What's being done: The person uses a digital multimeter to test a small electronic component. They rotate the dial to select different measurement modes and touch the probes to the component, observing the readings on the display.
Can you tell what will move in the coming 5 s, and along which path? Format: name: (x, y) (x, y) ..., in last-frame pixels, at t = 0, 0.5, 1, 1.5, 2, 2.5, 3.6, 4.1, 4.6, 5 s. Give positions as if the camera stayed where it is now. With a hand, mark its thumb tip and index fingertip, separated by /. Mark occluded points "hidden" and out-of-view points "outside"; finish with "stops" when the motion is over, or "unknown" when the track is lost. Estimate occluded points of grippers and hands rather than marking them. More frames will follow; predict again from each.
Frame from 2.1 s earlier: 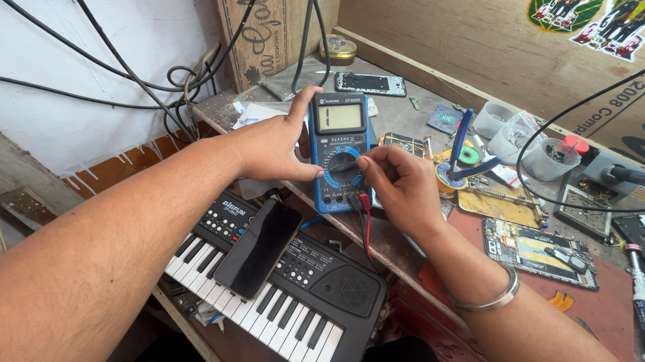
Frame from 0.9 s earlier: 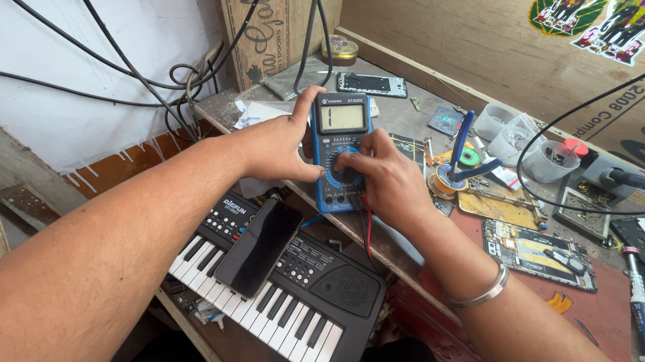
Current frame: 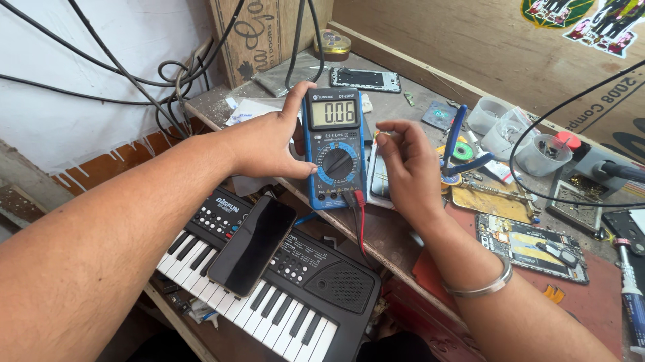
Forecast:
left hand: (310, 172)/(304, 75) (310, 172)/(304, 76) (310, 172)/(305, 77) (309, 171)/(305, 76) (310, 168)/(305, 75) (310, 172)/(306, 78) (335, 168)/(334, 160) (335, 172)/(332, 171) (341, 164)/(334, 165) (346, 158)/(330, 156)
right hand: (378, 137)/(380, 128) (340, 166)/(361, 171) (327, 165)/(351, 174) (329, 163)/(356, 156) (328, 163)/(353, 176) (334, 164)/(355, 173) (361, 154)/(365, 136) stops

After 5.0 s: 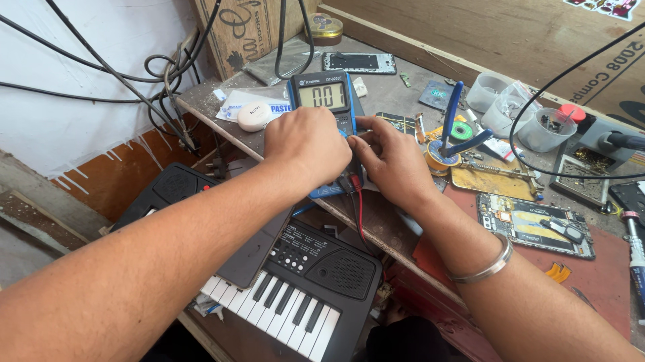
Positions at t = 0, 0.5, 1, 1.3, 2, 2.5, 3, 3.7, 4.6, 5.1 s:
left hand: (341, 142)/(324, 142) (341, 136)/(320, 129) (323, 159)/(330, 155) (325, 160)/(327, 152) (331, 163)/(332, 148) (322, 161)/(331, 142) (321, 157)/(324, 145) (298, 82)/(283, 57) (290, 93)/(278, 80) (297, 97)/(280, 82)
right hand: (353, 142)/(360, 124) (354, 144)/(358, 125) (352, 143)/(355, 125) (353, 145)/(358, 126) (355, 145)/(360, 126) (354, 145)/(357, 126) (352, 145)/(357, 126) (361, 134)/(366, 116) (353, 144)/(353, 139) (354, 144)/(354, 135)

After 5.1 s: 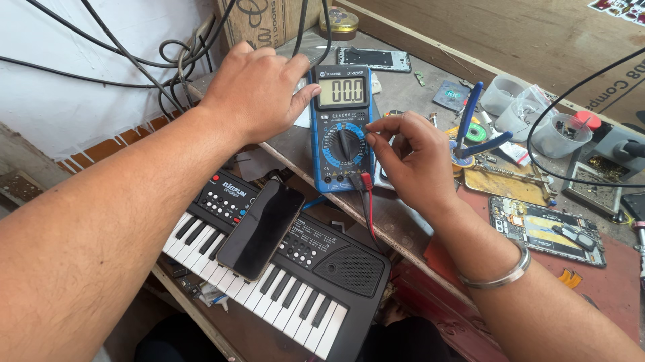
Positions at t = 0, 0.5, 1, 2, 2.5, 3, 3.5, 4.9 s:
right hand: (371, 139)/(373, 130) (368, 137)/(374, 136) (366, 146)/(369, 138) (362, 145)/(363, 138) (341, 156)/(355, 141) (348, 157)/(348, 138) (358, 147)/(350, 136) (377, 134)/(377, 123)

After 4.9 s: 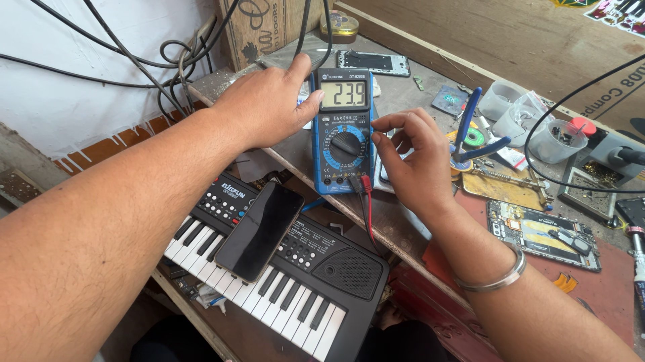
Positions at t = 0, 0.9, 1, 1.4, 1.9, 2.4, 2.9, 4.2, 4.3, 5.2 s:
left hand: (316, 96)/(300, 72) (315, 96)/(297, 74) (317, 94)/(297, 73) (319, 96)/(317, 57) (330, 138)/(312, 55) (329, 143)/(312, 56) (328, 148)/(312, 55) (351, 160)/(345, 144) (344, 157)/(336, 142) (346, 156)/(343, 145)
right hand: (377, 138)/(377, 127) (374, 142)/(372, 129) (373, 142)/(371, 128) (373, 142)/(372, 127) (373, 143)/(373, 129) (372, 143)/(370, 128) (373, 143)/(371, 128) (370, 144)/(388, 112) (366, 144)/(388, 114) (367, 151)/(385, 118)

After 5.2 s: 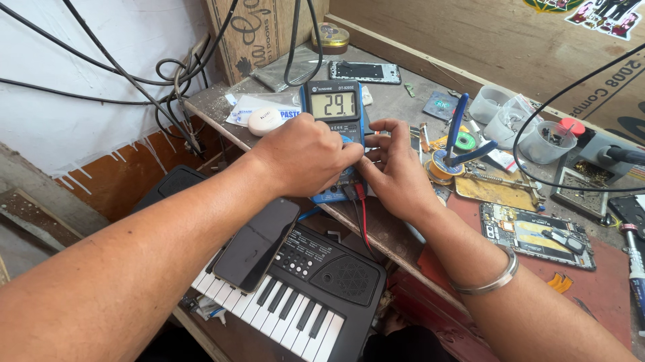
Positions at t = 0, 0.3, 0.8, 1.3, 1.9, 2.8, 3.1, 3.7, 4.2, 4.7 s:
right hand: (360, 159)/(377, 126) (361, 159)/(377, 129) (366, 153)/(378, 131) (365, 154)/(376, 128) (366, 155)/(376, 132) (365, 155)/(373, 130) (367, 154)/(375, 129) (361, 153)/(373, 130) (369, 149)/(375, 129) (366, 150)/(373, 130)

